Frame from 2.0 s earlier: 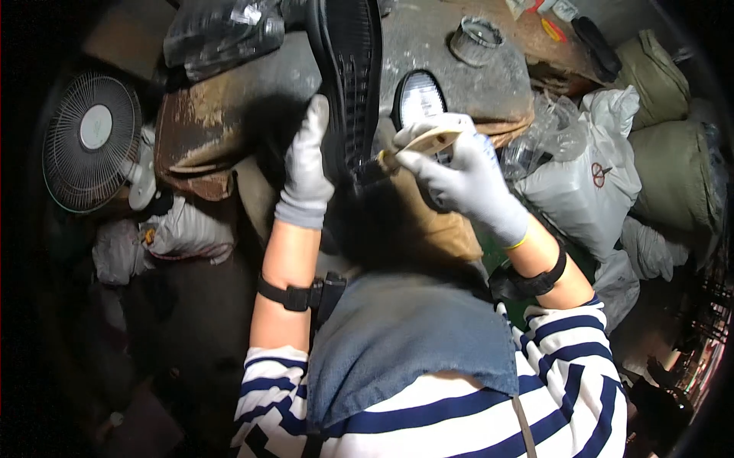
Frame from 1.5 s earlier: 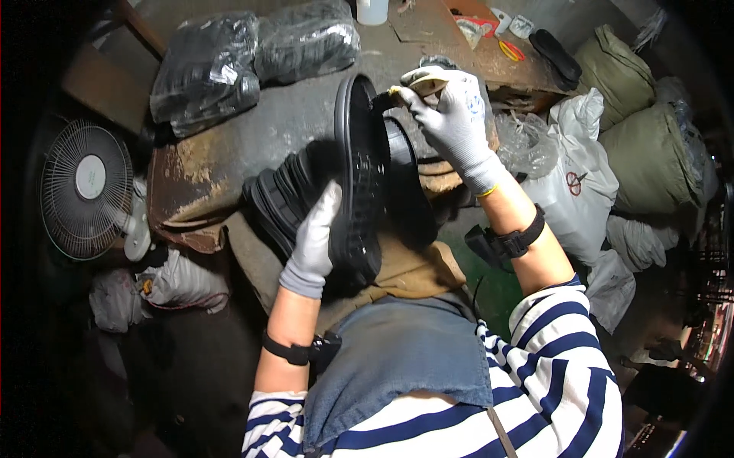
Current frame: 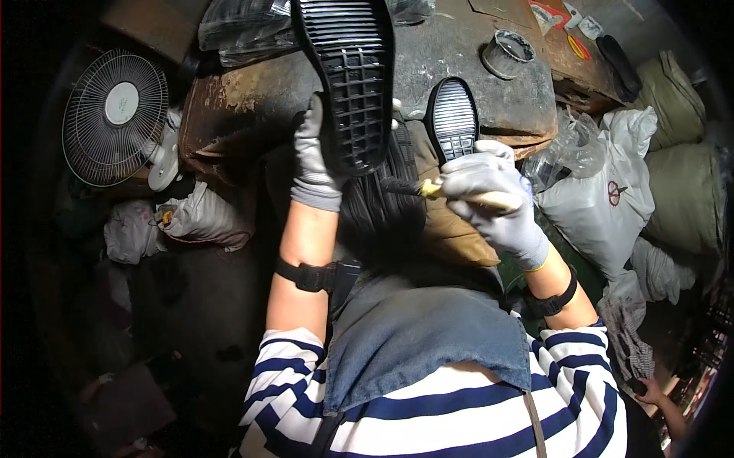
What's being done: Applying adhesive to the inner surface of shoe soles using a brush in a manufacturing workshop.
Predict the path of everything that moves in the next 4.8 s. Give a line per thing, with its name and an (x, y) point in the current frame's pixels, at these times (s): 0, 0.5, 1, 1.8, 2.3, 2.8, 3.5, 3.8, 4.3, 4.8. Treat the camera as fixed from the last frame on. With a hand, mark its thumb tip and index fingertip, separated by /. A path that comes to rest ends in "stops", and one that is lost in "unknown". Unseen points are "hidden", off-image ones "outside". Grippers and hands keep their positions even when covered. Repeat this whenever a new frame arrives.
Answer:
wooden-handled glue brush: (445, 191) (467, 90) (521, 60) (518, 39) (541, 51) (555, 53) (465, 80) (449, 146) (491, 110) (505, 81)
black rubber shoe sole: (350, 74) (384, 121) hidden hidden hidden hidden hidden hidden hidden hidden
black rubber shoe sole: (455, 135) (455, 135) (455, 135) (449, 145) (421, 89) (430, 70) (435, 100) (413, 86) (427, 98) (432, 119)
left hand: (307, 92)/(381, 82) (365, 145)/(378, 145) (189, 305)/(198, 269) (450, 173)/(422, 166) (397, 111)/(412, 94) (387, 76)/(445, 70) (389, 96)/(440, 92) (371, 82)/(422, 86) (371, 102)/(413, 104) (381, 120)/(428, 130)
right hand: (447, 205)/(447, 192) (486, 97)/(480, 83) (530, 79)/(524, 64) (511, 45)/(516, 40) (549, 49)/(548, 48) (566, 57)/(557, 52) (471, 82)/(475, 72) (455, 148)/(456, 138) (495, 111)/(499, 103) (504, 86)/(508, 86)

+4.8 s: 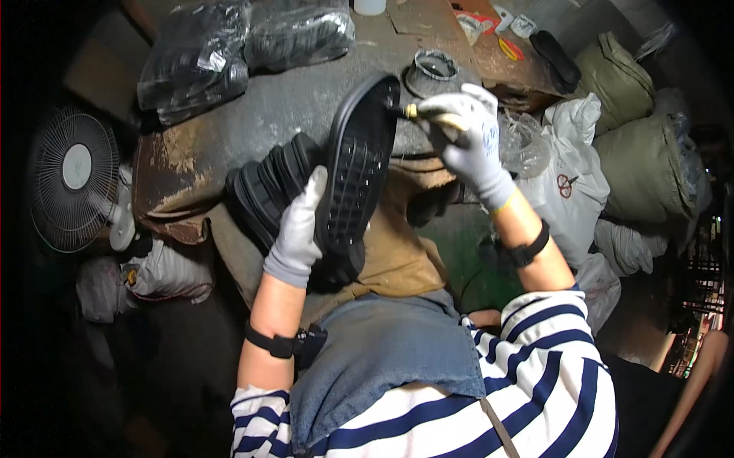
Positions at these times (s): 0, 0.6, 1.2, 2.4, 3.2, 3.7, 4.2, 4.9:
wooden-handled glue brush: (424, 112) (425, 113) (382, 138) (360, 195) (487, 73) (492, 69) (451, 62) (463, 63)
black rubber shoe sole: (358, 163) (363, 180) (361, 180) (330, 147) hidden hidden hidden hidden
black rubber shoe sole: hidden hidden hidden hidden (330, 206) (331, 207) (281, 206) (260, 191)
left hand: (312, 170)/(357, 172) (322, 184)/(371, 175) (326, 181)/(374, 173) (289, 186)/(305, 157) (174, 295)/(183, 271) (324, 147)/(311, 119) (274, 125)/(290, 92) (270, 237)/(243, 192)
right hand: (424, 117)/(428, 117) (420, 124)/(422, 110) (386, 151)/(388, 140) (364, 204)/(364, 191) (503, 72)/(504, 65) (497, 68)/(502, 62) (437, 66)/(445, 63) (459, 59)/(467, 64)

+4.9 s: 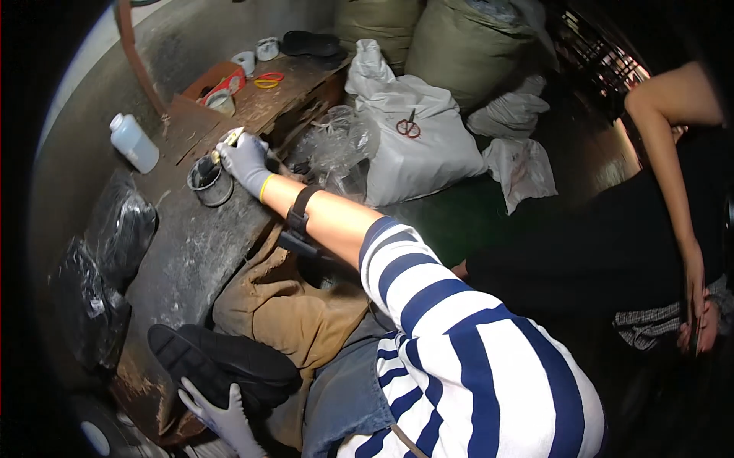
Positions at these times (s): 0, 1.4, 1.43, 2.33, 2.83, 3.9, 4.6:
wooden-handled glue brush: (224, 147) (215, 155) (218, 159) (226, 324) (219, 308) (215, 267) (230, 272)
black rubber shoe sole: (193, 366) (202, 290) (208, 288) (197, 299) (201, 307) (230, 318) (234, 311)
left hand: (225, 390)/(182, 378) (184, 324)/(204, 288) (187, 323)/(207, 287) (184, 332)/(199, 304) (186, 340)/(201, 315) (206, 344)/(221, 315) (213, 339)/(231, 319)
right hand: (218, 147)/(227, 143) (230, 140)/(219, 148) (229, 146)/(220, 151) (227, 323)/(223, 314) (223, 313)/(223, 309) (218, 271)/(210, 266) (236, 274)/(233, 268)

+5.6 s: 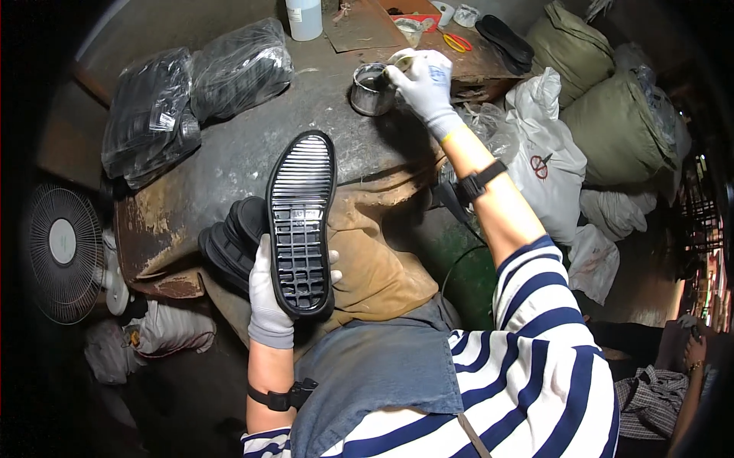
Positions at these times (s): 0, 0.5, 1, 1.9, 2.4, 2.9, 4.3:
wooden-handled glue brush: (400, 65) (400, 67) (405, 67) (313, 170) (306, 255) (306, 227) (401, 82)
black rubber shoe sole: (302, 223) (290, 177) (312, 173) (304, 196) (270, 180) (259, 173) hidden
left hand: (263, 235)/(306, 221) (254, 188)/(299, 171) (272, 179)/(317, 165) (274, 201)/(306, 185) (237, 196)/(278, 170) (214, 211)/(246, 184) (217, 288)/(210, 274)
right hand: (389, 69)/(396, 65) (404, 58)/(411, 59) (419, 64)/(414, 65) (321, 179)/(321, 171) (318, 267)/(307, 258) (304, 228)/(305, 216) (416, 77)/(415, 66)

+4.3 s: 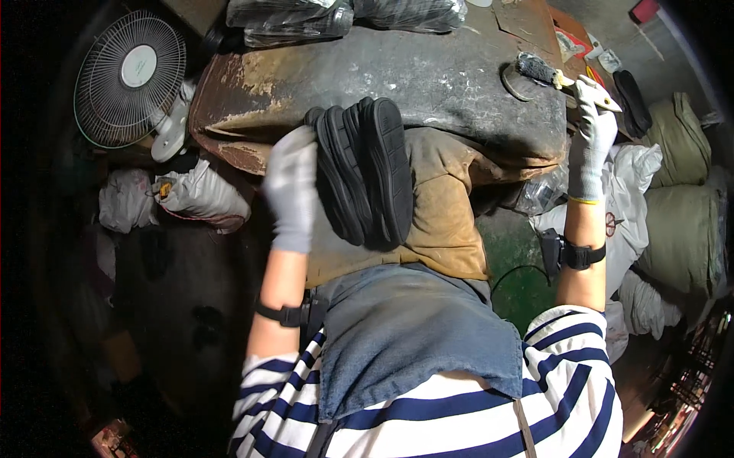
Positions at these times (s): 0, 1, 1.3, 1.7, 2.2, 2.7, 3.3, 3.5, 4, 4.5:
wooden-handled glue brush: (567, 84) (554, 73) (568, 83) (534, 64) (488, 96) (457, 166) (509, 80) (509, 90) (513, 90) (456, 132)
black rubber shoe sole: (390, 172) (428, 127) (386, 59) (452, 111) (446, 121) (433, 88) (439, 128) (438, 141) (441, 146) (429, 139)
left hand: (300, 167)/(299, 151) (359, 145)/(386, 106) (342, 67)/(394, 66) (409, 103)/(456, 117) (405, 111)/(452, 127) (394, 88)/(435, 101) (405, 121)/(438, 135) (401, 131)/(436, 145) (404, 136)/(449, 147) (401, 134)/(437, 133)
right hand: (581, 87)/(580, 78) (560, 71)/(561, 71) (579, 86)/(573, 82) (554, 74)/(545, 66) (494, 95)/(496, 85) (465, 172)/(468, 163) (511, 92)/(511, 79) (508, 106)/(505, 86) (506, 100)/(511, 91) (455, 146)/(460, 134)

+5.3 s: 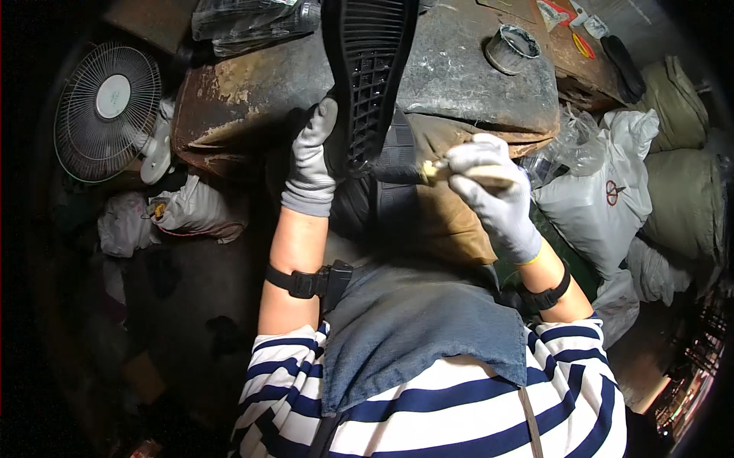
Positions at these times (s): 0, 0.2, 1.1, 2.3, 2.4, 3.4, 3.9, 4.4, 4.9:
wooden-handled glue brush: (442, 173) (418, 152) (398, 45) (415, 116) (443, 100) (573, 65) (529, 38) (552, 51) (530, 27)
black rubber shoe sole: (367, 74) (380, 81) (322, 156) (258, 187) (232, 224) hidden hidden hidden hidden
black rubber shoe sole: (396, 166) (396, 166) (396, 166) (396, 166) (396, 166) (381, 171) (306, 164) (316, 148) (348, 93)
left hand: (311, 98)/(373, 87) (325, 99)/(365, 88) (287, 165)/(340, 158) (242, 215)/(258, 204) (220, 247)/(237, 228) (387, 98)/(375, 86) (340, 108)/(331, 80) (312, 206)/(288, 161) (295, 114)/(360, 88)
right hand: (441, 189)/(445, 175) (422, 162)/(426, 149) (415, 48)/(413, 41) (435, 125)/(429, 105) (463, 108)/(450, 86) (584, 70)/(588, 70) (524, 42)/(531, 37) (563, 47)/(557, 43) (532, 55)/(531, 33)

